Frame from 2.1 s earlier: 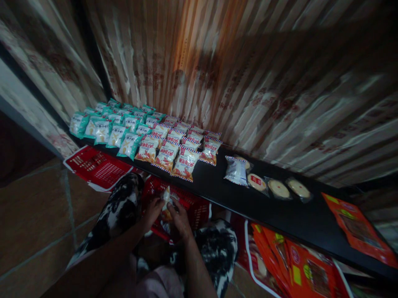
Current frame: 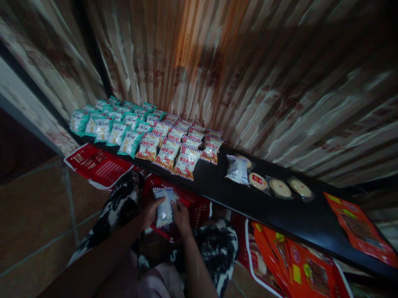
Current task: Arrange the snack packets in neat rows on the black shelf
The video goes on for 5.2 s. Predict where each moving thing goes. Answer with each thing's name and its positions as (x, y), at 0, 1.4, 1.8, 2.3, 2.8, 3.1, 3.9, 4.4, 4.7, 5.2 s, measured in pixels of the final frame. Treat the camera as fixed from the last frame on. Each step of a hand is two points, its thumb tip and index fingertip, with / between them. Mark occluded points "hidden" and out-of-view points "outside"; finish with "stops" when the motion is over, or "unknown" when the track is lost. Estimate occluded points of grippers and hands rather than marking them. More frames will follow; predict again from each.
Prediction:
red and white snack packet: (164, 208) (164, 210) (166, 205) (165, 205) (165, 204) (166, 203) (179, 197) (196, 193) (203, 187) (209, 182)
right hand: (173, 201)/(170, 202) (167, 204)/(168, 199) (163, 209)/(165, 200) (165, 209)/(164, 202) (168, 209)/(166, 197) (171, 210)/(168, 197) (185, 202)/(182, 196) (198, 198)/(196, 192) (207, 193)/(205, 187) (212, 189)/(212, 187)

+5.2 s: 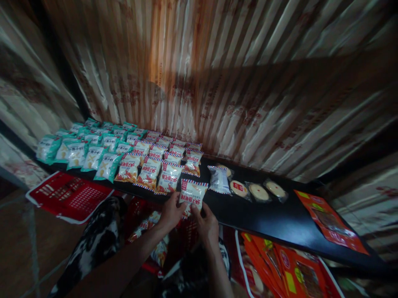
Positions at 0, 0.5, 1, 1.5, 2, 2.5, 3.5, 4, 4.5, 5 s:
red and white snack packet: (192, 197) (195, 193) (196, 188) (196, 181) (195, 177) (193, 173) stops
left hand: (186, 204)/(184, 197) (188, 204)/(186, 190) (185, 204)/(188, 190) (188, 203)/(190, 189) (190, 197)/(191, 184) (189, 197)/(190, 182) (190, 192)/(192, 178) stops
right hand: (194, 205)/(196, 202) (198, 199)/(197, 197) (198, 193)/(197, 194) (199, 186)/(198, 188) (198, 181)/(197, 182) (196, 179)/(195, 178) (196, 175)/(199, 171) (197, 168)/(198, 166) (198, 164)/(196, 164) (207, 158)/(200, 159)

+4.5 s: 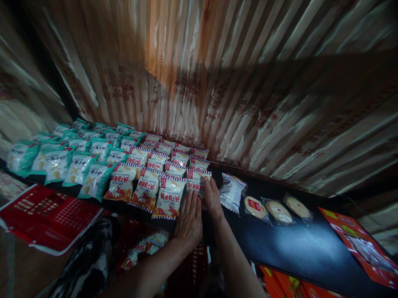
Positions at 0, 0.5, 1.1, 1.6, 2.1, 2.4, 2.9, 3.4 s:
left hand: (196, 215)/(201, 199) (196, 216)/(201, 199) (196, 215)/(202, 199) (196, 215)/(201, 199) (196, 216)/(200, 199) (197, 215)/(203, 201) (189, 224)/(198, 212) (172, 214)/(180, 198)
right hand: (207, 178)/(203, 177) (217, 171)/(207, 170) (217, 164)/(207, 163) (215, 164)/(206, 162) unknown

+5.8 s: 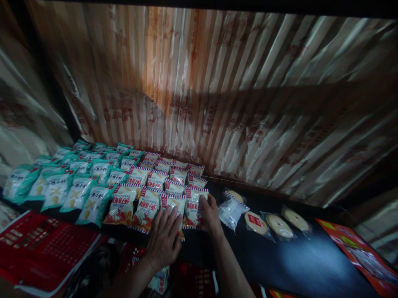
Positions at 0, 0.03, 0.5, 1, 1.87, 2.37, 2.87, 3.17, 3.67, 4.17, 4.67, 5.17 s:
left hand: (179, 235)/(183, 217) (179, 235)/(183, 217) (178, 234)/(183, 216) (178, 236)/(184, 218) (171, 258)/(177, 237) outside/(145, 297) outside/(149, 292) (145, 288)/(147, 279) (156, 276)/(155, 271) (141, 278)/(141, 282) (133, 269)/(132, 280) (127, 280)/(129, 280)
right hand: (204, 196)/(204, 193) (204, 195)/(204, 192) (199, 192)/(200, 188) (201, 195)/(209, 190) (194, 277)/(190, 258) outside/(159, 293) unknown

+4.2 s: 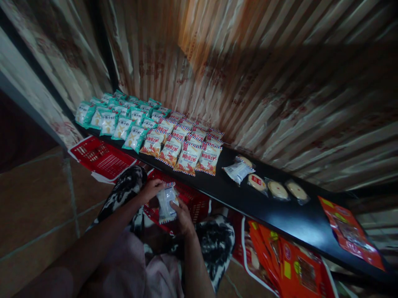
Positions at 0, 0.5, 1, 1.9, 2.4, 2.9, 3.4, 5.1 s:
red and white snack packet: (167, 203) (165, 202) (165, 198) (163, 195) stops
left hand: (166, 185)/(165, 188) (162, 180)/(160, 185) (159, 182)/(158, 185) (151, 181)/(151, 184) (152, 181)/(151, 184) (156, 182)/(153, 186) (165, 189)/(164, 189) (169, 199)/(168, 186)

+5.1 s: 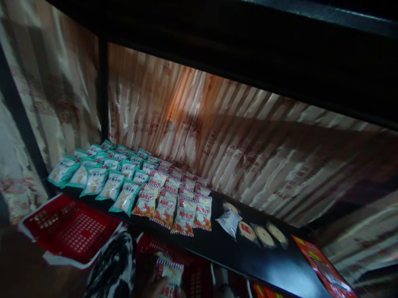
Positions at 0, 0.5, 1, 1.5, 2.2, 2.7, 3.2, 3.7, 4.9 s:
red and white snack packet: (169, 278) outside outside (197, 282) (206, 257) (209, 259) (211, 264) (210, 265) (211, 229)
left hand: (171, 284)/(165, 259) (183, 281)/(175, 270) (196, 271)/(189, 265) (197, 254)/(190, 253) (201, 266)/(196, 260) (206, 270)/(201, 263) (206, 268)/(199, 262) (210, 259)/(202, 258) (205, 254)/(203, 233)

